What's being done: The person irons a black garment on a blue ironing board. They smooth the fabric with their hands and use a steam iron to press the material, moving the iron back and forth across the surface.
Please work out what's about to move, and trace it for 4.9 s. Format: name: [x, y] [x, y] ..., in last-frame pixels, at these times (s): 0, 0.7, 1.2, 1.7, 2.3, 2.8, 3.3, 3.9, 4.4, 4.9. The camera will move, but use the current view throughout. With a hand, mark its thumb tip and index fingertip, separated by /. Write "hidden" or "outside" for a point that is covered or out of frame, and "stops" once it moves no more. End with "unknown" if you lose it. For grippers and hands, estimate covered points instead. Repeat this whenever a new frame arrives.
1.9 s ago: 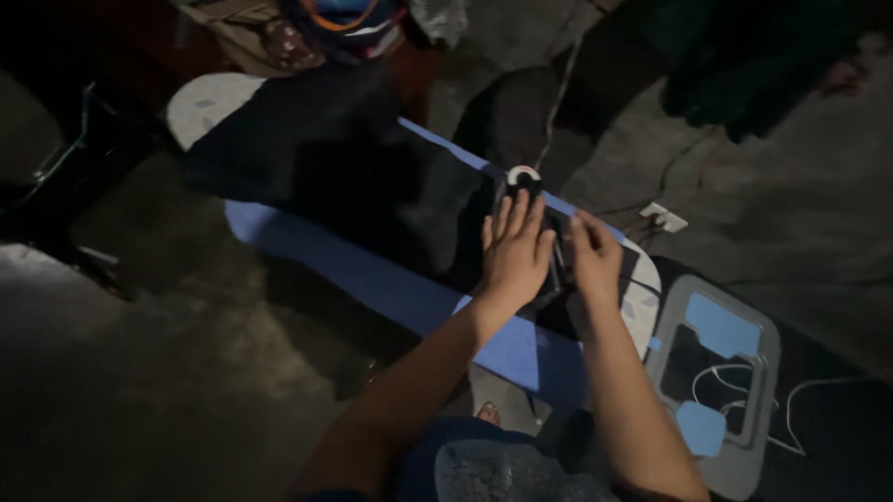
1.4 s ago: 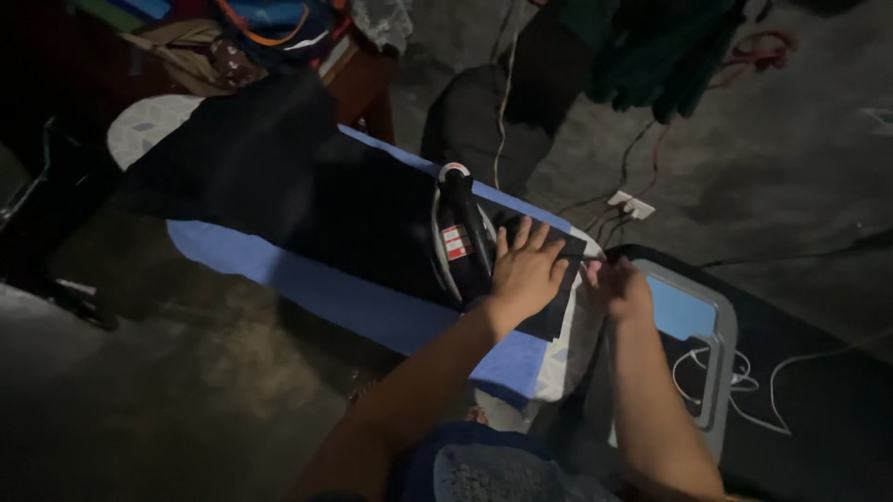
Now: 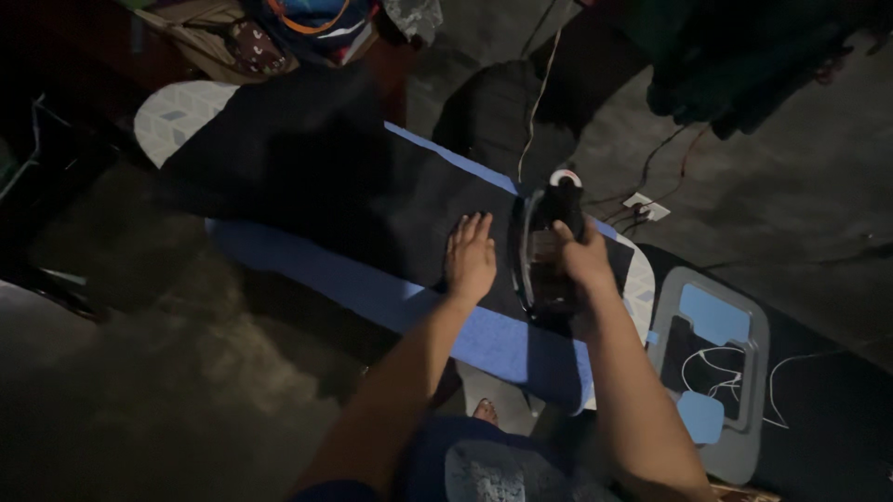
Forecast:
black and chrome electric iron: [551, 248] [581, 254] [604, 221] [572, 268] [520, 285] [481, 255] [463, 254] [462, 270] stops
black trousers: [374, 192] [386, 200] [383, 209] [385, 201] [401, 187] [390, 172] [400, 176] [397, 198] stops
left hand: [491, 240]/[486, 215] [510, 330]/[518, 276] [560, 321]/[578, 296] [503, 283]/[501, 273] [420, 243]/[407, 227] [361, 202]/[347, 209] [372, 194]/[342, 199] [560, 258]/[567, 225] [640, 321]/[638, 298] [659, 284]/[648, 278]
right hand: [559, 227]/[574, 217] [588, 242]/[594, 232] [611, 221]/[615, 194] [576, 259]/[578, 236] [524, 293]/[516, 272] [488, 266]/[483, 250] [469, 263]/[465, 247] [553, 251]/[546, 238] [632, 321]/[640, 313] [646, 340]/[661, 347]

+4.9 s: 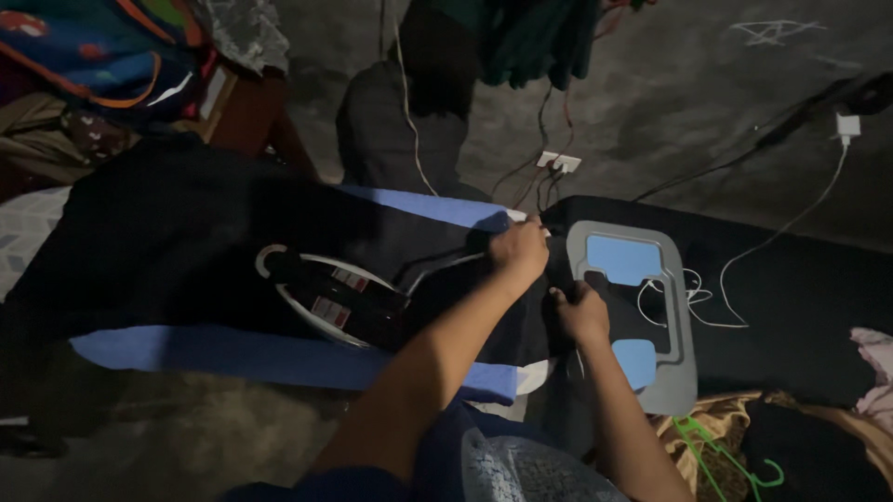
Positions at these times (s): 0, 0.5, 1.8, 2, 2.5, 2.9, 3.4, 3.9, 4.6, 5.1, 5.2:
black and chrome electric iron: [336, 297] [336, 297] [343, 276] [389, 284] [367, 288] [481, 298] [488, 314] [546, 282] [542, 302] [507, 274] [504, 268]
black trousers: [265, 237] [287, 228] [189, 225] [226, 238] [230, 246] [272, 247] [291, 252] [287, 257] [287, 259] [282, 251] [281, 252]
left hand: [544, 232]/[535, 229] [547, 228]/[541, 223] [262, 227]/[258, 210] [249, 248]/[247, 237] [287, 259]/[283, 250] [356, 258]/[353, 248] [429, 251]/[431, 240] [475, 284]/[476, 255] [457, 284]/[459, 254] [428, 282]/[427, 251] [427, 282]/[428, 252]
right hand: [554, 288]/[573, 290] [618, 296]/[641, 286] [317, 243]/[337, 256] [365, 251]/[389, 257] [347, 271]/[371, 268] [463, 266]/[485, 263] [502, 289]/[498, 288] [572, 255]/[558, 258] [577, 275]/[558, 280] [534, 241]/[517, 249] [532, 237]/[512, 250]

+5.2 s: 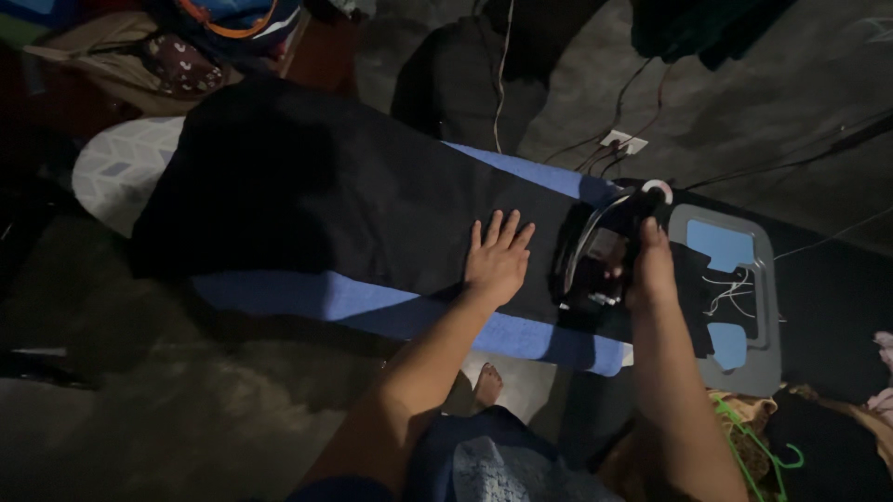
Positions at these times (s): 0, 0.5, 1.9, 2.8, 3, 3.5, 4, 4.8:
black and chrome electric iron: [608, 250] [576, 276] [650, 283] [575, 215] [548, 228] [461, 247] [419, 243] [414, 225]
black trousers: [391, 204] [396, 197] [410, 207] [401, 192] [393, 188] [358, 190] [344, 166] [347, 156]
left hand: [526, 254]/[529, 224] [521, 244]/[523, 218] [556, 264]/[552, 233] [498, 228]/[490, 202] [481, 219]/[476, 194] [402, 234]/[394, 217] [321, 208]/[315, 211] [328, 189]/[306, 195]
right hand: [652, 222]/[625, 233] [597, 245]/[582, 254] [668, 254]/[650, 262] [588, 175]/[572, 195] [562, 191]/[547, 210] [470, 238]/[451, 221] [450, 226]/[425, 213] [451, 216]/[430, 200]

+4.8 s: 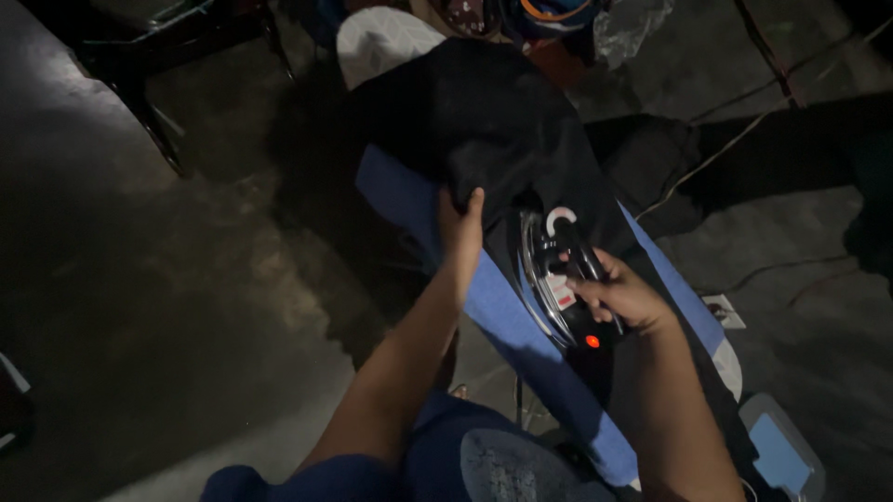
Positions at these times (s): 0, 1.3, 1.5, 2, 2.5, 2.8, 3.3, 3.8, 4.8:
black and chrome electric iron: [568, 280] [608, 345] [613, 320] [613, 320] [613, 320] [613, 320] [607, 332] [700, 354] [666, 319]
black trousers: [530, 181] [605, 224] [605, 224] [605, 224] [605, 224] [605, 224] [605, 224] [605, 224] [597, 233]
left hand: [479, 190]/[454, 181] [645, 288]/[657, 279] [672, 323]/[685, 313] [672, 377]/[680, 359] [683, 337]/[688, 330] [679, 327]/[680, 321] [600, 230]/[608, 222] [617, 293]/[628, 276] [546, 291]/[515, 261]
right hand: [570, 286]/[559, 260] [620, 318]/[610, 307] [673, 338]/[673, 325] [739, 361]/[733, 350] [651, 264]/[646, 239] [676, 273]/[666, 257] [589, 321]/[593, 297] [703, 337]/[712, 342] [670, 286]/[661, 289]

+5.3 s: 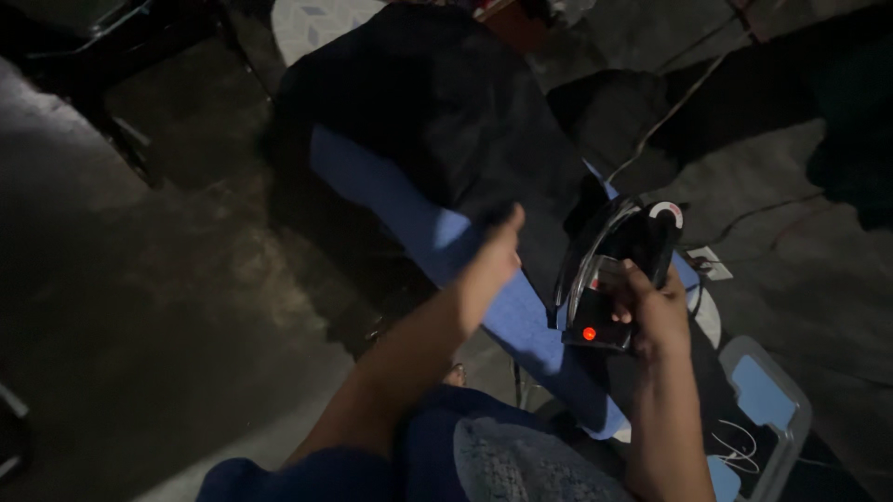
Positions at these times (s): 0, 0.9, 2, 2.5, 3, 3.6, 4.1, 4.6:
black and chrome electric iron: [617, 275] [552, 272] [682, 358] [693, 408] [710, 338] [698, 296] [626, 274] [597, 291]
black trousers: [481, 160] [464, 135] [521, 191] [545, 209] [573, 206] [586, 219] [571, 218] [558, 210]
left hand: [518, 204]/[524, 217] [488, 212]/[453, 180] [591, 306]/[597, 272] [597, 316]/[607, 285] [578, 274]/[572, 244] [526, 249]/[505, 221] [523, 253]/[508, 223] [501, 243]/[503, 211]
right hand: [628, 263]/[633, 258] [557, 267]/[573, 263] [693, 345]/[694, 351] [696, 389]/[702, 393] [707, 346]/[692, 316] [696, 298]/[673, 271] [629, 275]/[612, 253] [604, 295]/[586, 273]

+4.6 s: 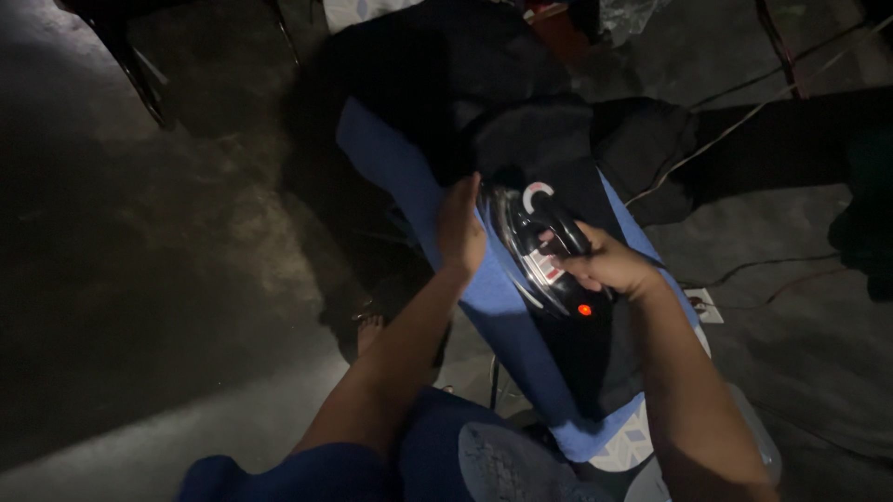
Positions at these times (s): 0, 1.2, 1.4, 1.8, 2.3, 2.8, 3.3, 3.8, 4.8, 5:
black and chrome electric iron: [547, 251] [586, 313] [559, 289] [607, 330] [524, 237] [639, 322] [578, 196] [648, 307] [664, 267] [668, 281]
black trousers: [516, 153] [501, 149] [500, 149] [507, 154] [486, 128] [487, 145] [489, 146] [479, 143] [493, 180] [502, 197]
left hand: [472, 208]/[477, 173] [476, 182]/[468, 156] [472, 179]/[463, 152] [472, 177]/[466, 153] [471, 207]/[458, 180] [537, 236]/[528, 201] [537, 247]/[528, 207] [548, 271]/[543, 245] [599, 382]/[600, 369] [623, 406]/[626, 392]
right hand: [560, 268]/[547, 246] [606, 337]/[588, 311] [578, 312]/[563, 284] [629, 353]/[612, 325] [535, 247]/[527, 227] [659, 330]/[651, 316] [584, 196]/[580, 186] [664, 313]/[652, 298] [675, 275]/[674, 260] [681, 287]/[679, 271]

